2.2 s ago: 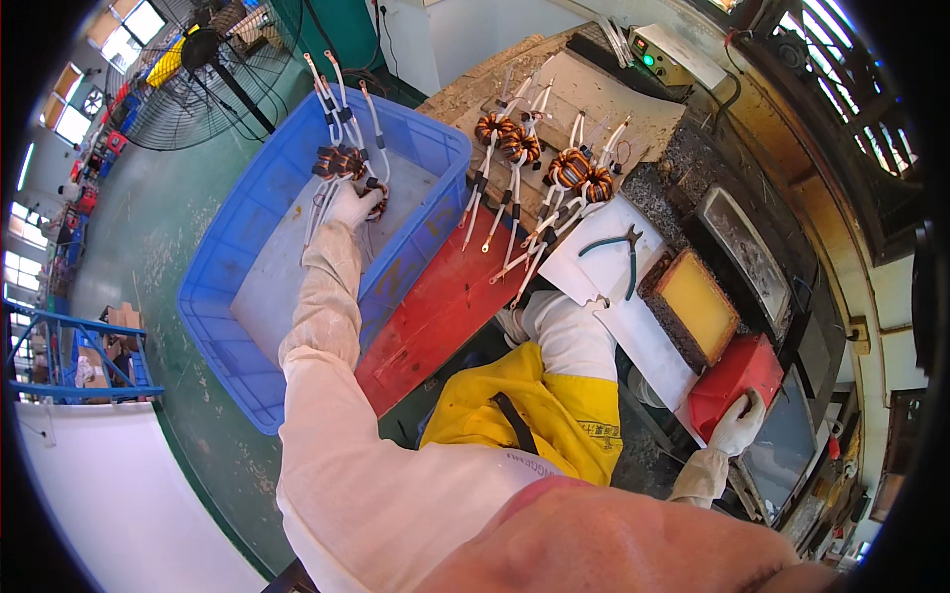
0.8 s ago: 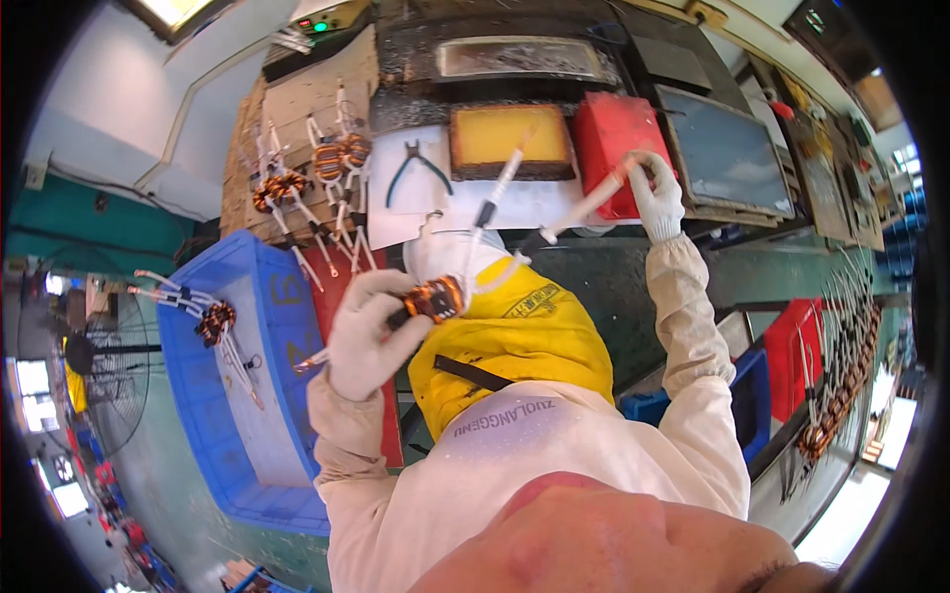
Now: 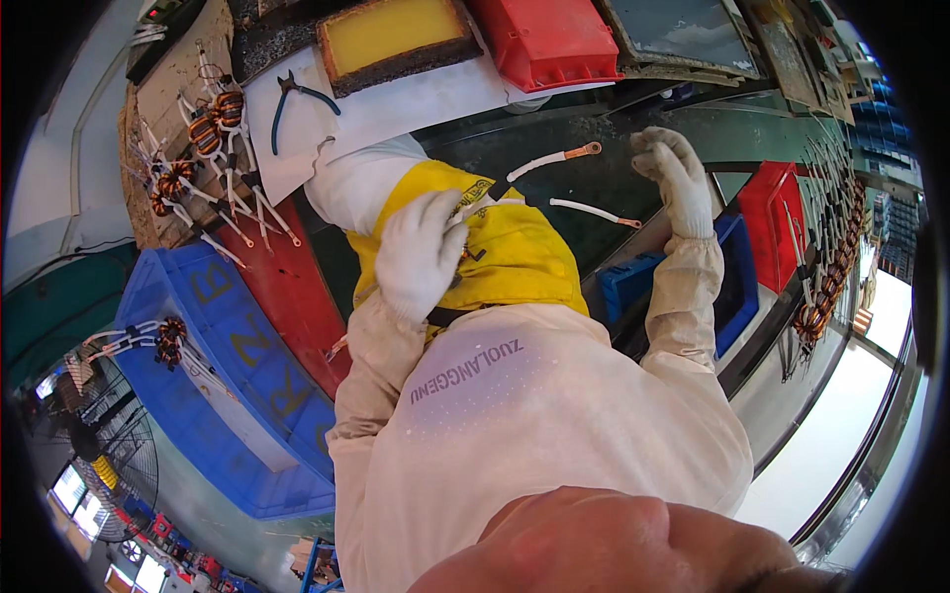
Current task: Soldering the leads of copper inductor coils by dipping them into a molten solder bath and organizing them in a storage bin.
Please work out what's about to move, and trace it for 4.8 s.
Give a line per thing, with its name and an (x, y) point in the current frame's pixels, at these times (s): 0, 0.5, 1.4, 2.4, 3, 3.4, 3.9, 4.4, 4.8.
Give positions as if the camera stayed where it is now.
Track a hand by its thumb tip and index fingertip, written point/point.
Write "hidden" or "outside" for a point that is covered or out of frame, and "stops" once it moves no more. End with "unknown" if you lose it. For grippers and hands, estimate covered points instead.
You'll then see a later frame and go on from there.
copper toroidal inductor coil with white leads: (438, 237) (444, 230) (465, 221) (462, 219) (464, 217) (465, 219) (465, 218) (442, 243) (423, 237)
left hand: (463, 230)/(461, 207) (470, 219)/(476, 205) (482, 215)/(479, 208) (482, 215)/(483, 198) (488, 217)/(488, 203) (488, 216)/(488, 201) (490, 213)/(487, 204) (388, 263)/(375, 249) (398, 299)/(391, 283)
right hand: (662, 147)/(644, 138) (558, 187)/(538, 179) (541, 182)/(518, 185) (581, 161)/(560, 163) (588, 151)/(570, 156) (606, 151)/(587, 152) (548, 191)/(553, 179) (536, 180)/(531, 163) (436, 261)/(423, 245)

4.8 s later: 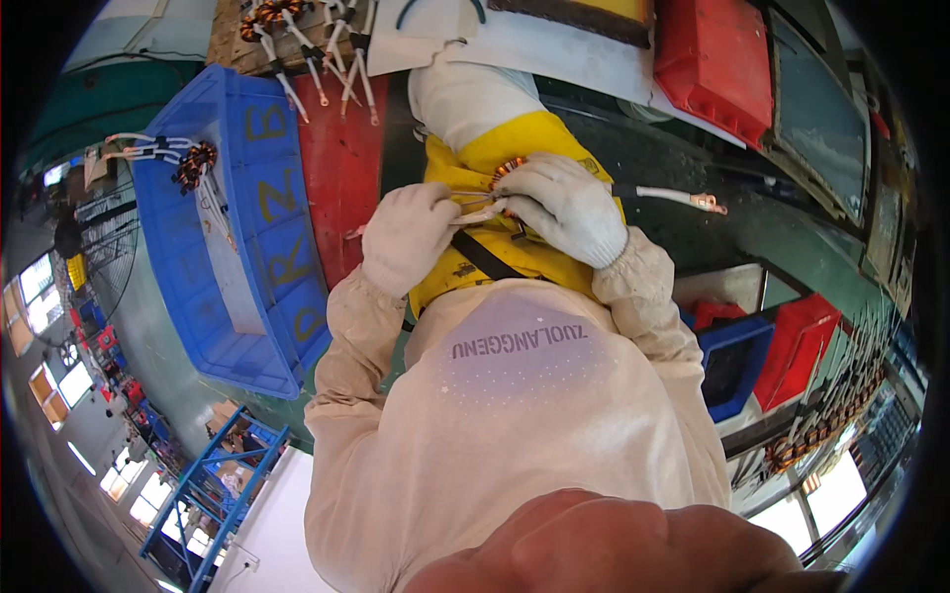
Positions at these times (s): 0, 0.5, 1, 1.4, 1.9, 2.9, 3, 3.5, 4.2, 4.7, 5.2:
copper toroidal inductor coil with white leads: (517, 182) (550, 159) (548, 154) (538, 164) stops
left hand: (456, 225)/(459, 206) (499, 163)/(517, 138) (404, 173)/(406, 161) (395, 151)/(389, 139) (393, 117)/(412, 114) (384, 114)/(398, 112) (391, 115)/(401, 109) (395, 111)/(400, 104) (368, 117)/(392, 117) (450, 137)/(453, 140) (402, 111)/(423, 109)
right hand: (519, 211)/(516, 190) (542, 179)/(548, 124) (539, 168)/(556, 122) (530, 182)/(545, 133) (534, 183)/(545, 135) (534, 187)/(546, 139) (535, 186)/(548, 138) (530, 185)/(538, 143) stops

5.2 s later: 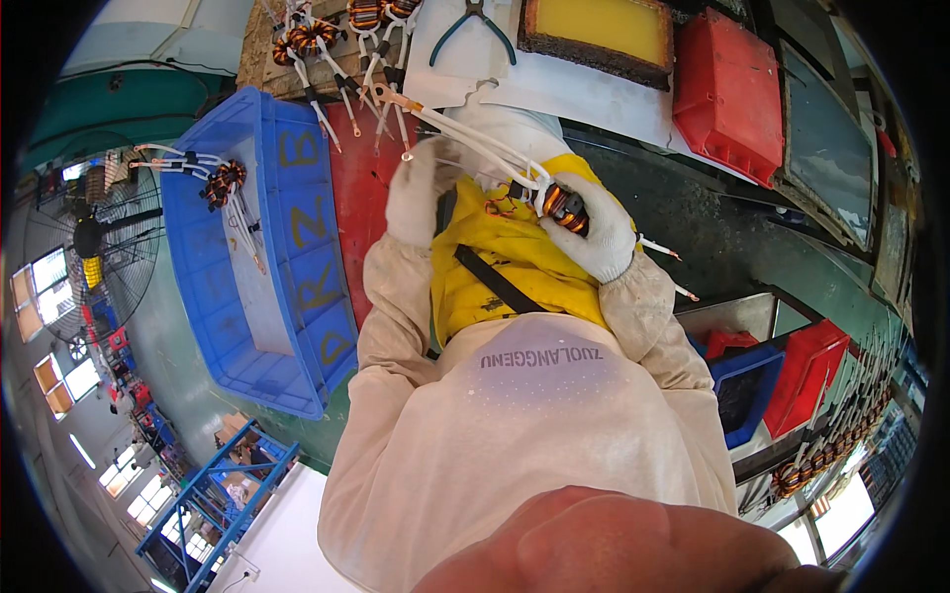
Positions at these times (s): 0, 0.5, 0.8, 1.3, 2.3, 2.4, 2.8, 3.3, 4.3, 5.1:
copper toroidal inductor coil with white leads: (561, 206) (561, 211) (562, 208) (568, 205) (559, 205) (562, 204) (703, 177) (773, 126) (764, 97) (759, 91)
left hand: (430, 148)/(450, 146) (418, 124)/(436, 130) (392, 143)/(429, 145) (410, 139)/(438, 141) (406, 140)/(432, 143) (400, 142)/(433, 143) (382, 158)/(411, 155) (518, 157)/(536, 157) (728, 90)/(741, 65) (719, 85)/(734, 62)
right hand: (552, 223)/(562, 182) (551, 227)/(558, 186) (553, 225)/(560, 183) (556, 222)/(569, 179) (552, 222)/(566, 180) (555, 221)/(568, 179) (683, 193)/(707, 148) (767, 132)/(789, 89) (754, 116)/(761, 66) (749, 109)/(754, 57)

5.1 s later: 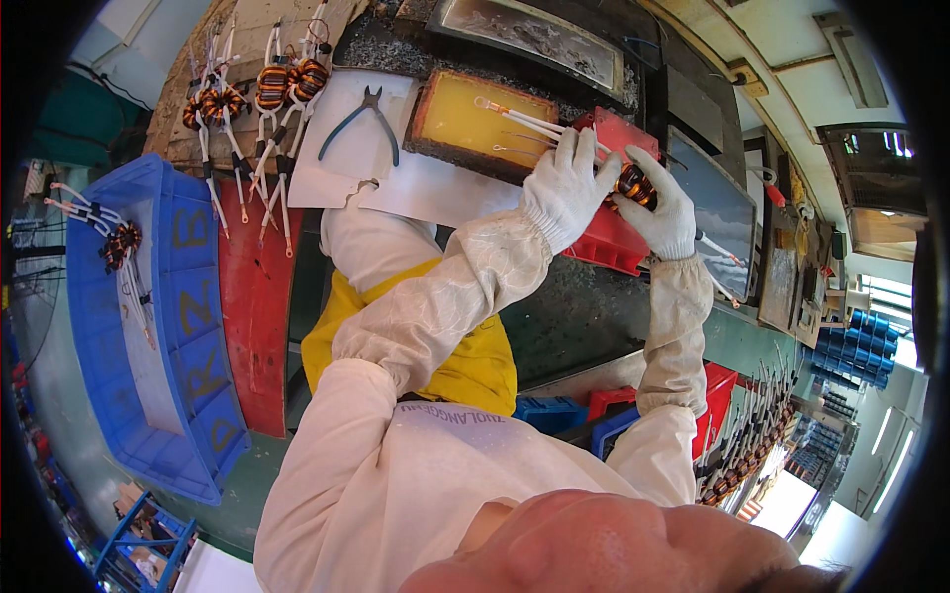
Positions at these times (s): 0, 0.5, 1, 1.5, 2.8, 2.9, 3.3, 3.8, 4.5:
copper toroidal inductor coil with white leads: (634, 184) (634, 180) (632, 178) (631, 179) (632, 136) (632, 134) stops
left hand: (593, 181)/(612, 157) (590, 189)/(611, 156) (589, 191)/(612, 155) (590, 193)/(613, 155) (510, 262)/(526, 266) stops

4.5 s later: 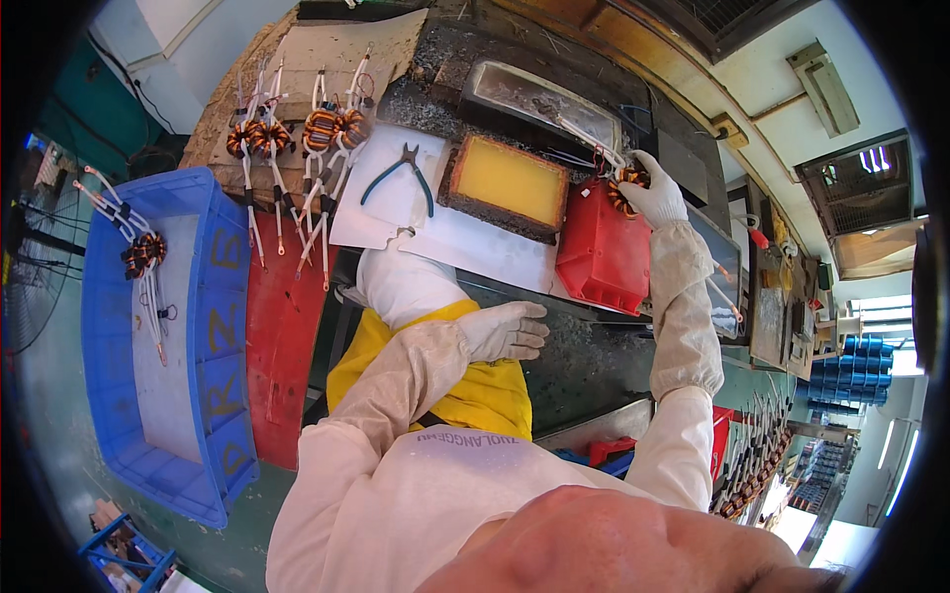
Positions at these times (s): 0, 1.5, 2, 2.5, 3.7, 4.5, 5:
right hand: (626, 186)/(638, 156) (626, 188)/(635, 160) (626, 188)/(634, 160) (626, 190)/(636, 161) (627, 201)/(642, 168) (634, 186)/(656, 169) (630, 182)/(653, 165)

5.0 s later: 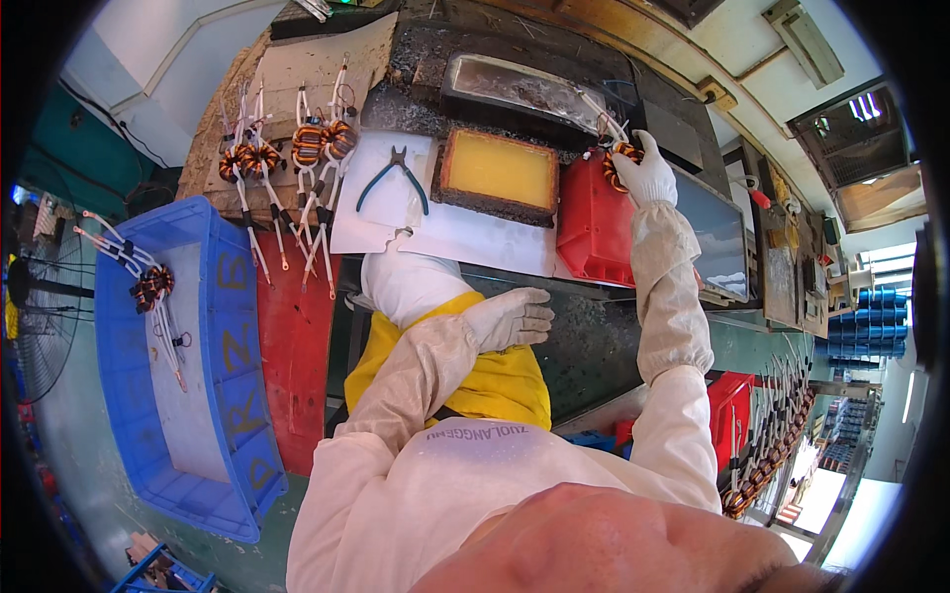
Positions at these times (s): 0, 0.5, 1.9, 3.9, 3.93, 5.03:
copper toroidal inductor coil with white leads: (622, 166) (623, 166) (637, 160) (657, 182) (659, 182) (343, 113)
left hand: (535, 294)/(547, 301) (534, 294)/(547, 299) (525, 293)/(536, 297) (641, 152)/(670, 141) (644, 157)/(668, 146) (365, 97)/(362, 103)
right hand: (620, 156)/(641, 135) (620, 157)/(640, 137) (661, 160)/(648, 148) (661, 182)/(649, 166) (662, 183)/(650, 167) (663, 169)/(634, 143)

